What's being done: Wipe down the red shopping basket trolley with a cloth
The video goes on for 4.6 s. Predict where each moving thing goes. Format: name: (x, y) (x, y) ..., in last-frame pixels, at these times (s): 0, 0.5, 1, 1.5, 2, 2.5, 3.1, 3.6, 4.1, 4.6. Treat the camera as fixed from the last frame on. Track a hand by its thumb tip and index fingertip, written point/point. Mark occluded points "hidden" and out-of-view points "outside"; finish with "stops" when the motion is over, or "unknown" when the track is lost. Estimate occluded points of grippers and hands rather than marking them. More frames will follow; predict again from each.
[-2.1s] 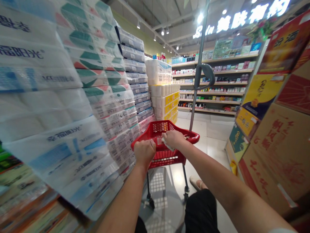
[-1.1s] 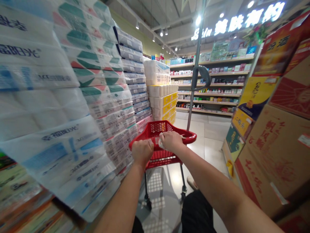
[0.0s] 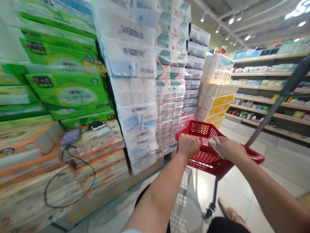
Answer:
red shopping basket trolley: (208, 150) (208, 150) (206, 146) (206, 146) stops
off-white cleaning cloth: (216, 147) (217, 146) (216, 144) (221, 146) (220, 146) (220, 150) (223, 149) (223, 151) (224, 146) (225, 143)
left hand: (198, 138)/(196, 143) (196, 138)/(193, 143) (196, 137)/(192, 142) (196, 136)/(192, 141) (196, 136)/(192, 141) (196, 136)/(192, 141) (196, 136)/(192, 141) (195, 135)/(191, 140) (198, 134)/(193, 138) (212, 133)/(206, 138)
right hand: (216, 143)/(213, 141) (219, 144)/(218, 144) (218, 143)/(218, 143) (225, 142)/(225, 145) (226, 143)/(225, 143) (224, 154)/(223, 142) (227, 148)/(228, 150) (223, 155)/(224, 144) (227, 147)/(224, 143) (229, 140)/(228, 147)

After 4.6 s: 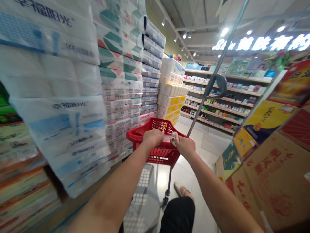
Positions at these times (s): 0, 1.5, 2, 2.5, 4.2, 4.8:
off-white cleaning cloth: (174, 138) (177, 142) (176, 139) (176, 139) (188, 141) (183, 144)
right hand: (176, 136)/(176, 142) (176, 140)/(177, 143) (176, 137)/(177, 144) (178, 137)/(178, 145) (190, 136)/(186, 139) (185, 147)/(182, 141)

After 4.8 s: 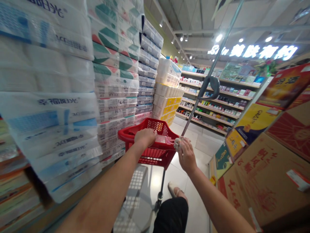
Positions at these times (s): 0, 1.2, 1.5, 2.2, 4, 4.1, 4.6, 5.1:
off-white cleaning cloth: (178, 144) (169, 141) (168, 139) (165, 140) (166, 135) (165, 136) (167, 141) (168, 143)
left hand: (157, 131)/(153, 136) (158, 132)/(155, 137) (159, 132)/(155, 136) (160, 132)/(156, 137) (162, 133)/(157, 137) (161, 133)/(157, 137) (160, 133)/(156, 138) (148, 135)/(144, 140)
right hand: (180, 147)/(177, 141) (172, 141)/(171, 141) (171, 138)/(170, 140) (168, 140)/(167, 137) (166, 134)/(167, 138) (165, 136)/(166, 138) (168, 144)/(167, 139) (164, 145)/(165, 139)

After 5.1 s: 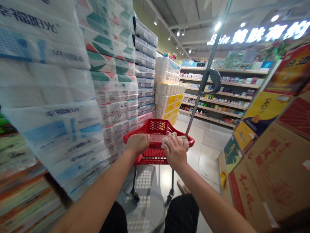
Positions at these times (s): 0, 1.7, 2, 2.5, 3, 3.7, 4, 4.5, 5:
red shopping basket trolley: (157, 142) (162, 143) (163, 142) (163, 143) stops
off-white cleaning cloth: (170, 141) (163, 143) (161, 142) (160, 135) (160, 140) (153, 138) stops
left hand: (149, 135)/(146, 140) (155, 138)/(159, 135) (158, 141)/(159, 136) (161, 136)/(158, 134) (162, 138)/(158, 133) (154, 134)/(147, 141) (154, 136)/(150, 140) stops
right hand: (165, 144)/(166, 137) (168, 129)/(170, 137) (167, 130)/(169, 136) (173, 131)/(173, 135) (174, 132)/(173, 135) (174, 132)/(174, 135) (176, 132)/(175, 135) stops

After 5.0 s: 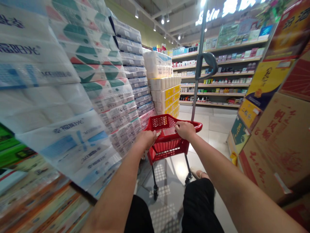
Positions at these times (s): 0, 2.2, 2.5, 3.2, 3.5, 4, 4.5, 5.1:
off-white cleaning cloth: (156, 135) (146, 135) (147, 135) (151, 136) (152, 135) (154, 135) (156, 134) (157, 132)
left hand: (157, 133)/(153, 137) (143, 133)/(144, 134) unknown

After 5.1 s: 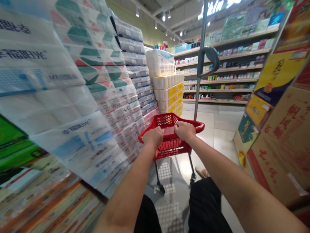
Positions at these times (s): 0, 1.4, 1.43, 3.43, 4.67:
right hand: (176, 125)/(176, 127) (172, 126)/(173, 129) (172, 126)/(173, 129) (163, 132)/(163, 127) (163, 130)/(163, 130)

